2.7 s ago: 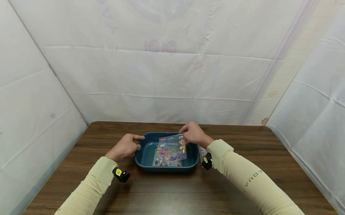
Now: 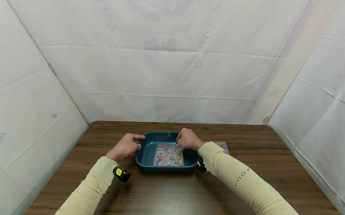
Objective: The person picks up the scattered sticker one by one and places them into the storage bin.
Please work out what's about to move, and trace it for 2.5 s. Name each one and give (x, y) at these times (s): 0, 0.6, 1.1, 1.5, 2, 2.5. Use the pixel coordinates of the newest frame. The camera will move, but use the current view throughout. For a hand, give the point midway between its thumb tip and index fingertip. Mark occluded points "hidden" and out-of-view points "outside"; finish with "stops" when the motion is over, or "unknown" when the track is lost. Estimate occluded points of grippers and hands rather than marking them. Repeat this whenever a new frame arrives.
right hand: (174, 144) (176, 146) (177, 144) (180, 142) (178, 139) (185, 138)

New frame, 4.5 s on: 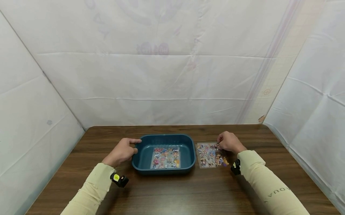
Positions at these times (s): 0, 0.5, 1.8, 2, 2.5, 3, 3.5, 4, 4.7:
clear sticker sheet with many small cartoon figures: (212, 155) (211, 154) (210, 154) (211, 153) (214, 152) (214, 151) (215, 150) (213, 148) (209, 147)
right hand: (215, 146) (216, 147) (215, 143) (216, 142) (217, 141) (217, 141) (218, 139) (216, 137) (213, 137)

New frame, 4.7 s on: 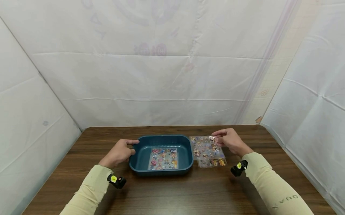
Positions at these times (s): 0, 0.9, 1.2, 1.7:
clear sticker sheet with many small cartoon figures: (206, 148) (198, 147) (195, 147) (190, 147)
right hand: (211, 137) (201, 137) (198, 136) (193, 137)

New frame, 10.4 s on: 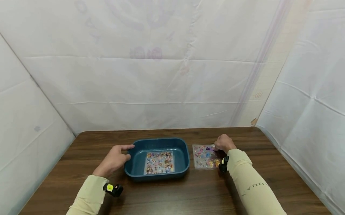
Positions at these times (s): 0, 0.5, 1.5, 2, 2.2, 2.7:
clear sticker sheet with purple, pink and gold cartoons: (208, 156) (208, 155) (209, 150) (208, 147) (207, 146) (206, 145)
right hand: (213, 147) (217, 145) (214, 141) (212, 138) (211, 137) (209, 135)

